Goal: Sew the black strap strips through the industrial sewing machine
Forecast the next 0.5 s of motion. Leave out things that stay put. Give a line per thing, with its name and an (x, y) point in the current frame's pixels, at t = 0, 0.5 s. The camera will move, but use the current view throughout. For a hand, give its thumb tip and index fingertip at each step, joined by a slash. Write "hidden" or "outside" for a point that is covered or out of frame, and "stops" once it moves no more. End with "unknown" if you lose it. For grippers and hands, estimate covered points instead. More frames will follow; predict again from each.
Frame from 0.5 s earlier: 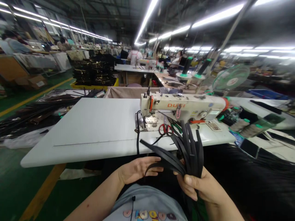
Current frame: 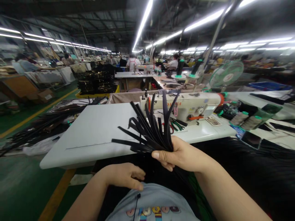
bundle of black strap strips: (157, 135) (119, 154)
right hand: (149, 153)/(162, 162) (119, 181)/(130, 172)

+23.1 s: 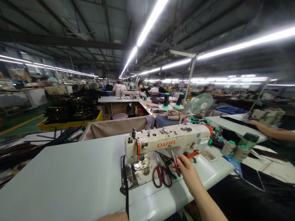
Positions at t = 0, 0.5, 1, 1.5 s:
pink-handled thread snips: (176, 163) (169, 135) (172, 141) (141, 206)
right hand: (177, 155)/(174, 160) (172, 139)/(174, 140) (171, 142)/(172, 145) (142, 203)/(147, 217)

